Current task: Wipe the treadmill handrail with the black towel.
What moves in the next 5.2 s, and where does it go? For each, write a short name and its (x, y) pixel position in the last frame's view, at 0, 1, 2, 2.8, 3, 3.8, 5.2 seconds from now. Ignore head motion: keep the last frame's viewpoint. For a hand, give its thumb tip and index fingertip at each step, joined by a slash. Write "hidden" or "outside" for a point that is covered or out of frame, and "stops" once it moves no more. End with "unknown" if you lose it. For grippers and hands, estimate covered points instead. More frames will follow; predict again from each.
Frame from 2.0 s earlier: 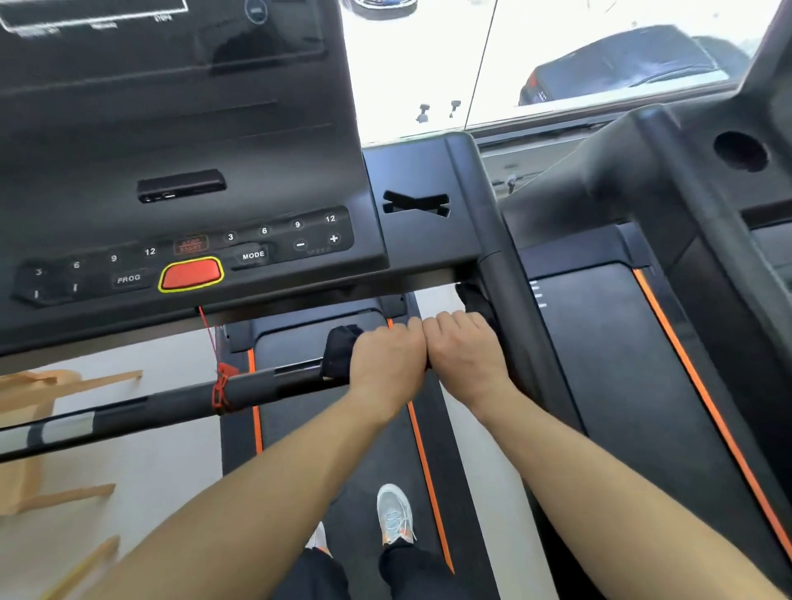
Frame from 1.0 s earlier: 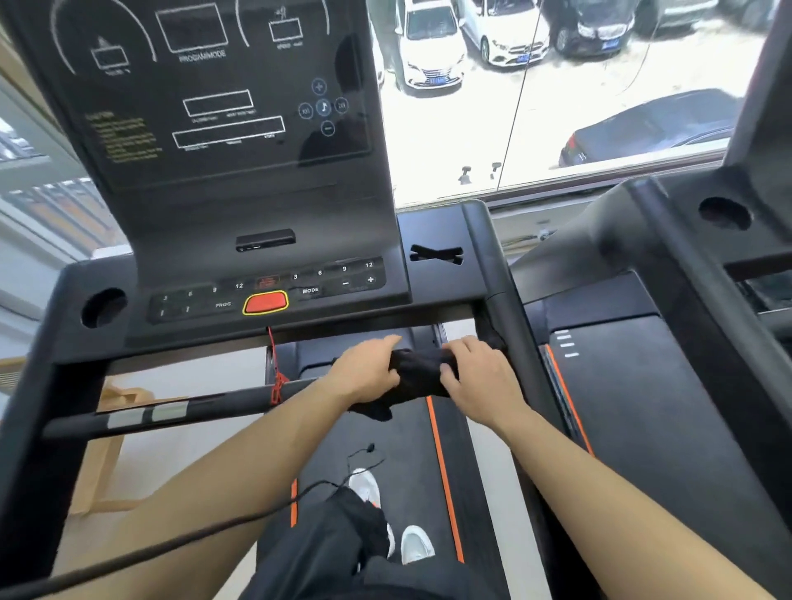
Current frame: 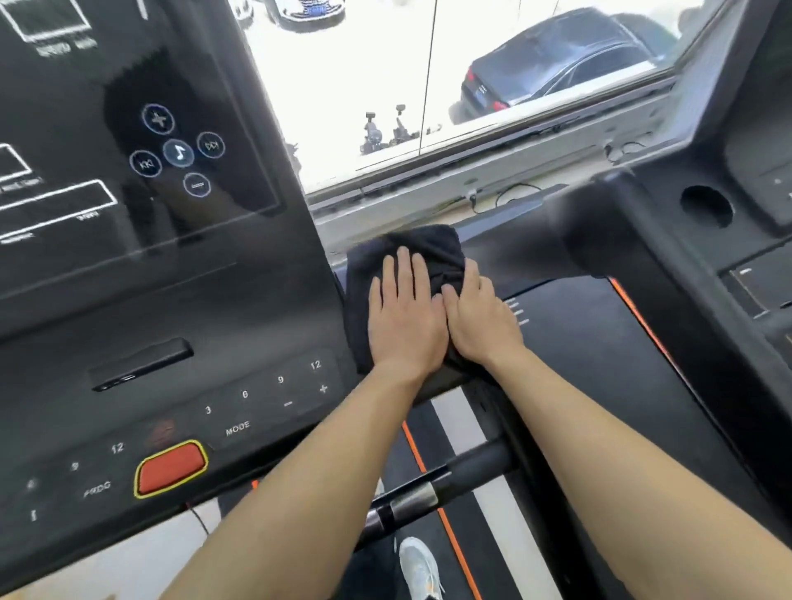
black towel: (408, 266) (408, 243) (430, 260) (506, 380) (511, 366) (510, 404) (562, 495)
left hand: (433, 295)/(410, 259) (426, 265)/(406, 234) (469, 267)/(464, 252) (503, 412)/(488, 382) (488, 388)/(479, 385) (494, 398)/(478, 387) (548, 456)/(507, 449)
right hand: (447, 286)/(469, 260) (437, 255)/(449, 229) (471, 264)/(457, 275) (543, 410)/(524, 381) (513, 389)/(497, 354) (519, 396)/(522, 360) (563, 470)/(539, 461)

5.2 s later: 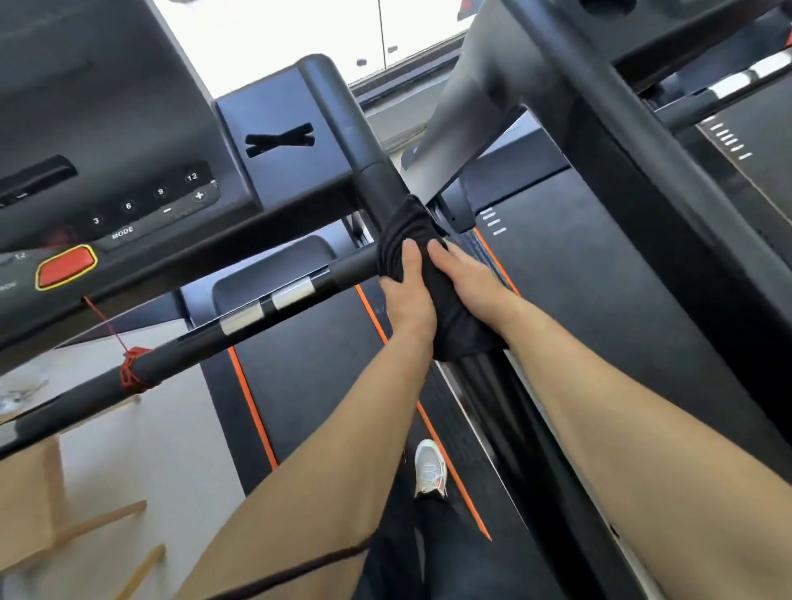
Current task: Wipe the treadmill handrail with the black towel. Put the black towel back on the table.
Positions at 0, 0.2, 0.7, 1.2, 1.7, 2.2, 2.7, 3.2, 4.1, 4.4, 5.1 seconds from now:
black towel: (439, 285) (473, 339) (493, 362) (509, 401) (556, 474) (595, 584) (588, 572) (532, 471) outside outside outside
left hand: (415, 240)/(402, 264) (448, 301)/(418, 301) (481, 328)/(435, 316) (505, 370)/(455, 348) (549, 443)/(492, 413) outside/(591, 584) (553, 576)/(570, 563) (478, 416)/(483, 401) outside outside outside
right hand: (428, 249)/(414, 253) (474, 317)/(453, 315) (494, 346)/(481, 335) (510, 372)/(497, 392) (557, 448)/(536, 461) (646, 587)/(603, 553) outside/(624, 553) (559, 450)/(539, 437) outside outside outside

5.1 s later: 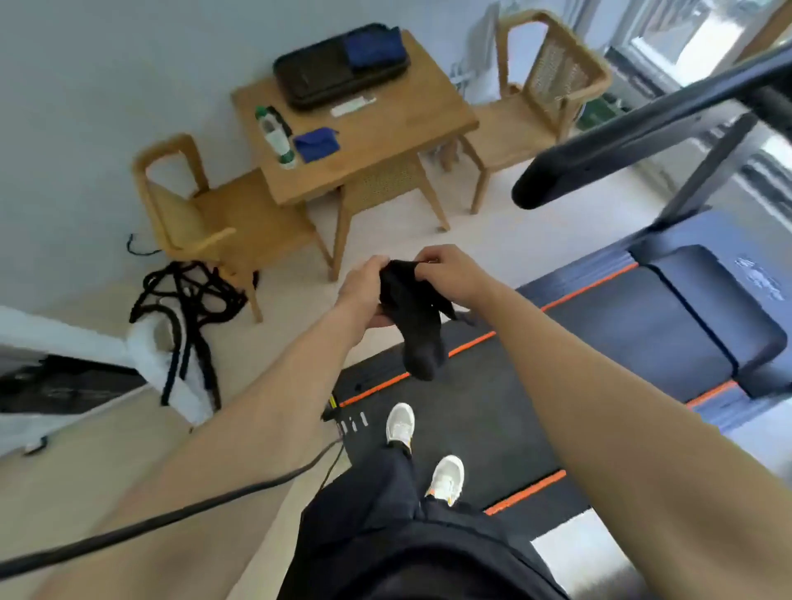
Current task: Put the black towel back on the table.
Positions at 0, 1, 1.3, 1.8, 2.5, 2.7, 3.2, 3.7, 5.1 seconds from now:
black towel: (415, 315) (5, 551) outside outside outside outside (117, 318) (226, 229) (342, 87)
left hand: (388, 261)/(398, 271) outside outside outside outside outside (121, 285)/(129, 288) (232, 211)/(235, 213) (333, 109)/(330, 102)
right hand: (417, 275)/(413, 281) outside outside outside (14, 373)/(17, 377) (48, 345)/(52, 348) (118, 285)/(118, 297) (232, 221)/(229, 226) (365, 93)/(358, 96)

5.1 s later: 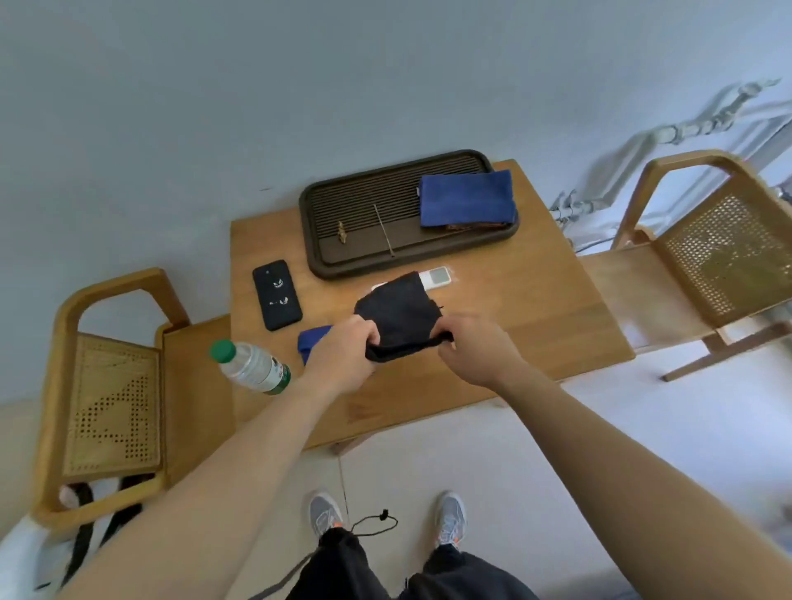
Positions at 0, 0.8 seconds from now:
black towel: (401, 317) (403, 351)
left hand: (375, 355)/(372, 350) (394, 384)/(390, 370)
right hand: (446, 340)/(430, 337) (420, 380)/(416, 356)

